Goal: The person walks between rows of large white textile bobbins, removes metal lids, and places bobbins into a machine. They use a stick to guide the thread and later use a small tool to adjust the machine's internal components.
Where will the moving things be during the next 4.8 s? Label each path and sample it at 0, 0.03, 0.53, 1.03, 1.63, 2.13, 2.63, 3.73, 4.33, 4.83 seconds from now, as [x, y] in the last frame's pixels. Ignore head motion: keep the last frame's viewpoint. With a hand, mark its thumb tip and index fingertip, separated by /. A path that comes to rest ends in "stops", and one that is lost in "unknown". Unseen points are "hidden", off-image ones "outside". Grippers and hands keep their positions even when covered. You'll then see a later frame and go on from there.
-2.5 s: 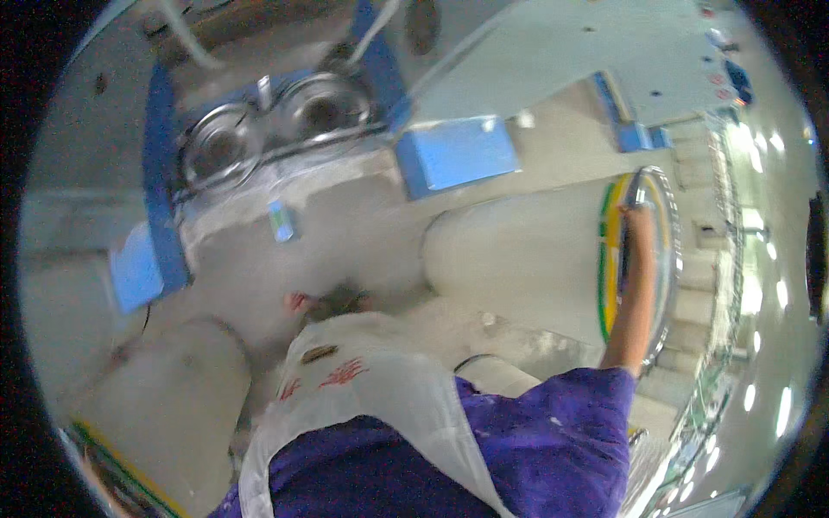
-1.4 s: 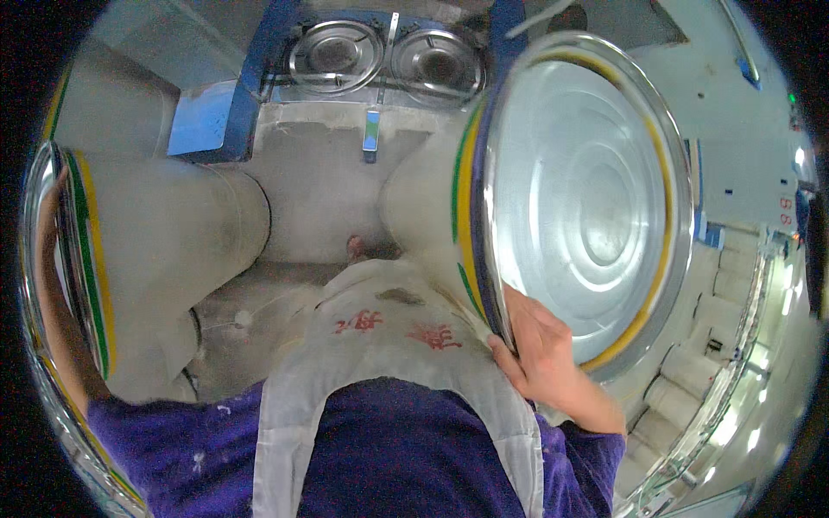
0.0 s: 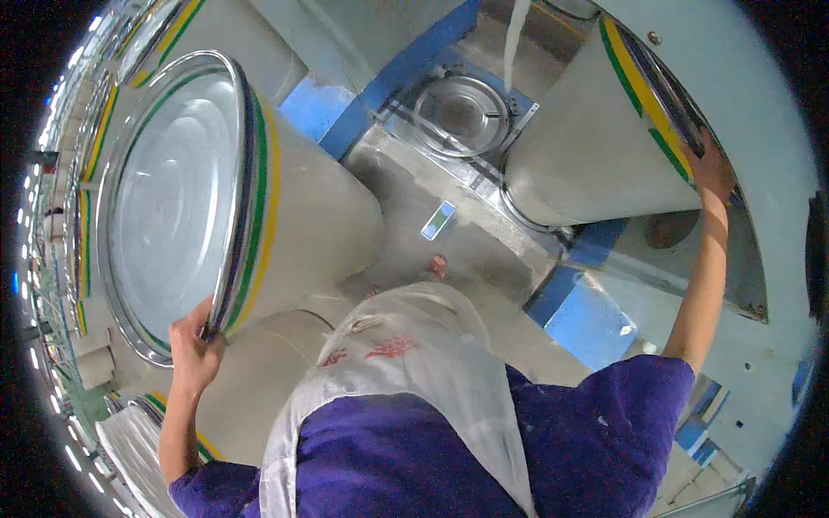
empty white can with green and yellow stripes: [240, 207] [241, 204] [286, 148] [438, 60] [451, 96] [467, 74] [470, 44] stops
striped can full of white sliver: hidden hidden hidden hidden hidden hidden hidden [216, 413] [224, 407] [237, 425]
left hand: [214, 349]/[218, 313] [216, 340]/[221, 302] [339, 235]/[355, 172] [478, 4]/outside outside outside [410, 206]/[429, 207] [387, 476]/[388, 480] outside outside

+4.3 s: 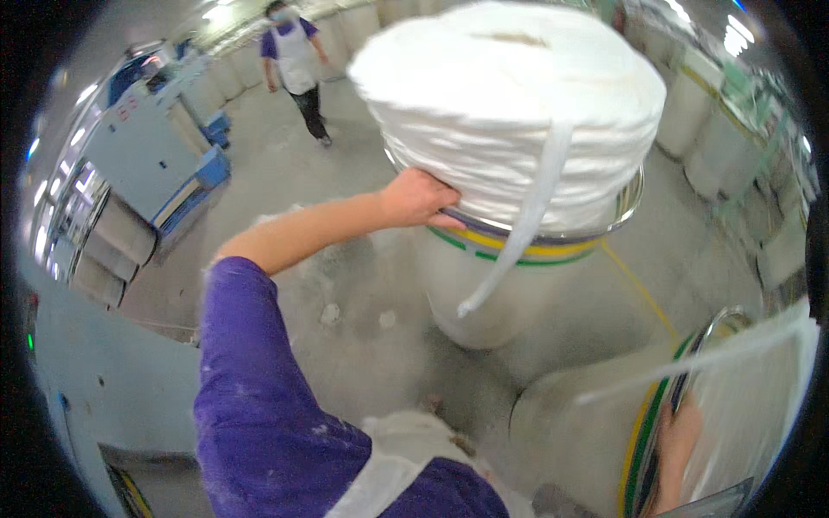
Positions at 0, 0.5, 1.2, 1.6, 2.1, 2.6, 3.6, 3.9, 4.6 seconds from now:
striped can full of white sliver: [648, 427] [648, 395] [659, 288] [679, 231] [679, 231] [679, 231] hidden hidden hidden
striped can full of white sliver: [505, 188] [524, 192] [579, 172] [613, 140] [613, 140] [613, 140] hidden hidden hidden
left hand: [457, 226]/[445, 201] [579, 185]/[565, 169] [636, 122]/[631, 107] [390, 344]/[388, 340] [299, 375]/[298, 375] [261, 291]/[261, 292] [198, 293]/[200, 296] [189, 262]/[189, 263] [187, 202]/[188, 204]
right hand: [667, 407]/[684, 395] [696, 288]/[704, 289] [680, 186]/[682, 188] [588, 261]/[589, 256] [480, 332]/[479, 326] [411, 294]/[415, 293] [253, 223]/[257, 222] [245, 214]/[250, 213] [234, 171]/[237, 173]

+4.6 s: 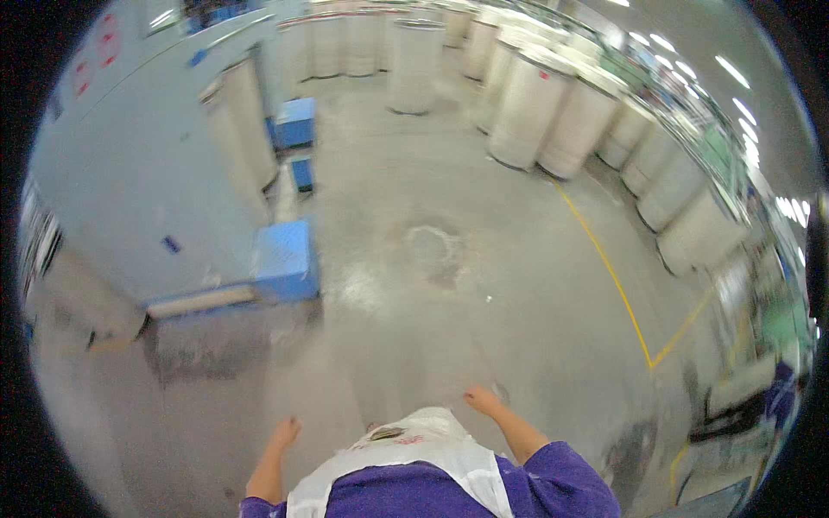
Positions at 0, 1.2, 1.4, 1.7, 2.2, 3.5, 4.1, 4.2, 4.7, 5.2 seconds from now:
empty plain white can with metal rim: hidden [284, 60] [284, 60] [284, 60] [284, 60] [273, 54] [289, 81] [292, 76] [296, 58] [328, 47]
empty plain white can with metal rim: [413, 66] [413, 66] [413, 66] [413, 66] [413, 66] hidden [410, 48] [411, 47] [416, 42] [404, 29]
left hand: [303, 423]/[297, 416] [353, 28]/[363, 28] [356, 52]/[362, 55] [312, 116]/[306, 120] [314, 89]/[311, 91] [341, 92]/[343, 94] [407, 32]/[413, 26] [408, 33]/[415, 28] [408, 33]/[414, 35] [389, 27]/[392, 29]
right hand: [464, 399]/[463, 396] [444, 219]/[446, 222] [430, 179]/[432, 182] [385, 106]/[385, 108] [377, 108]/[378, 110] [277, 35]/[275, 31] [268, 44]/[264, 44] [276, 42]/[272, 42] [305, 35]/[301, 35] [336, 29]/[334, 27]

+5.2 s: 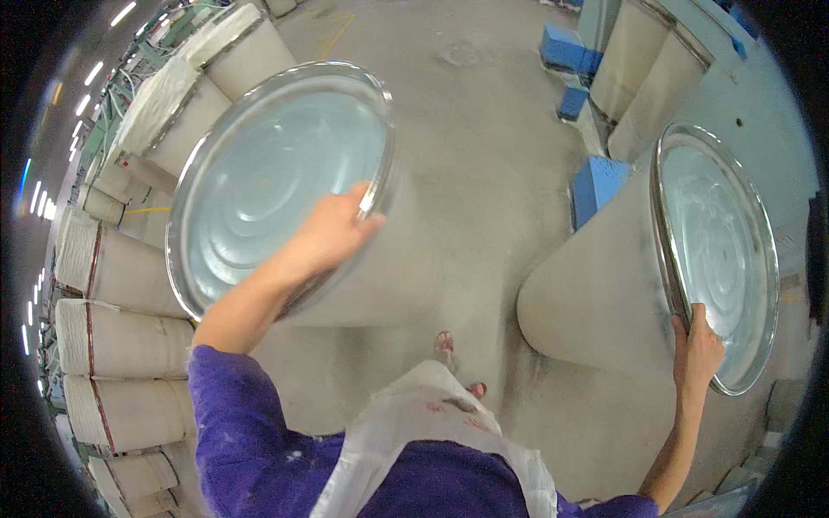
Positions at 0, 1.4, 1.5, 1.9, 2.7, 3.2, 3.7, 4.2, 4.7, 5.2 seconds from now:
empty plain white can with metal rim: [648, 278] [597, 238] [598, 240] [584, 265] [644, 332] stops
empty plain white can with metal rim: [304, 207] [452, 7] [461, 3] outside outside stops
plain can full of white sliver: [661, 97] [661, 97] [661, 97] [661, 97] [669, 127] [663, 126] [667, 115] [662, 112] [664, 109] [664, 99]
left hand: [379, 221]/[372, 192] outside outside outside [681, 55]/[685, 51] [691, 64]/[700, 65] [696, 50]/[700, 60] [649, 25]/[662, 33] [646, 24]/[650, 17] [655, 33]/[656, 29]
right hand: [679, 322]/[694, 315] [599, 118]/[613, 132] [605, 113]/[619, 129] [644, 126]/[656, 142] unknown

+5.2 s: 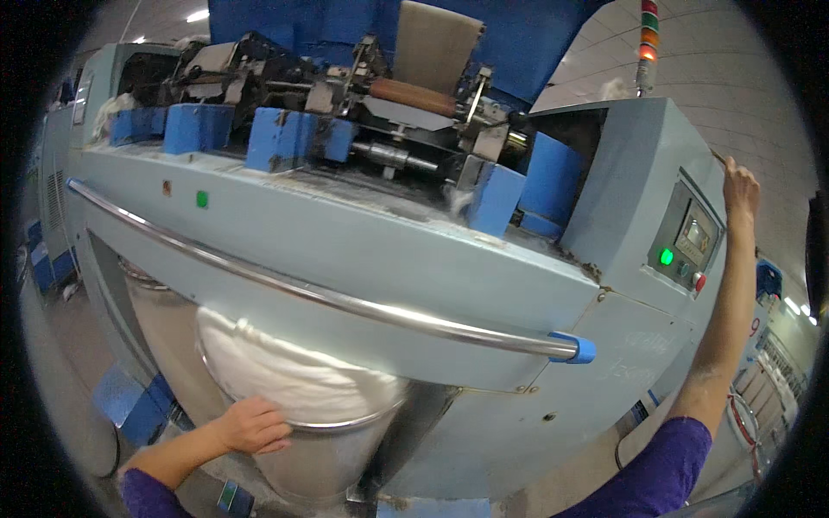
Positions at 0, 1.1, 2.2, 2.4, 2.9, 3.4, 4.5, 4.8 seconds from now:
long thin wooden stick: [719, 158] [574, 171] [526, 169] [511, 155] [539, 157] [544, 159] [750, 156] [783, 162]
left hand: [289, 442]/[282, 430] [333, 432]/[313, 425] [331, 431]/[313, 425] [334, 431]/[314, 425] [338, 432]/[318, 424] [335, 431]/[315, 424] [332, 434]/[311, 426] [326, 434]/[303, 426]
right hand: [738, 176]/[734, 164] [644, 205]/[613, 172] [528, 172]/[532, 168] [520, 159]/[516, 144] [547, 145]/[549, 134] [546, 152]/[553, 152] unknown

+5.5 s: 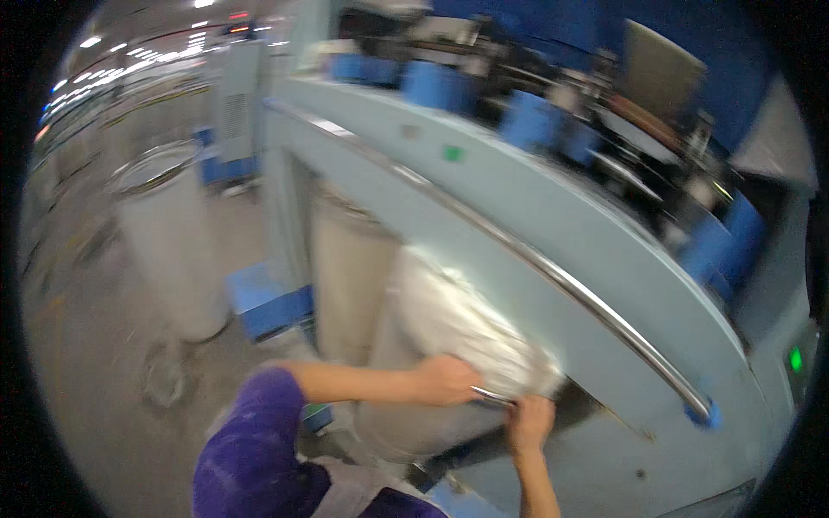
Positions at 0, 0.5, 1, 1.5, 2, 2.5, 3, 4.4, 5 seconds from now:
plain can full of white sliver: [447, 363] [375, 325] [375, 341] outside outside [269, 463] [212, 393] hidden hidden
left hand: [476, 400]/[474, 384] [449, 415]/[446, 394] [327, 307]/[358, 293] [256, 388]/[304, 380] [217, 470]/[251, 458] [238, 384]/[256, 375] [322, 336]/[338, 343] [280, 389]/[289, 390] [341, 193]/[347, 178]
right hand: [505, 407]/[516, 406] [506, 411]/[530, 405] [293, 421]/[318, 452] [217, 511]/outside outside [190, 477]/[202, 510] [181, 345]/[189, 347] unknown

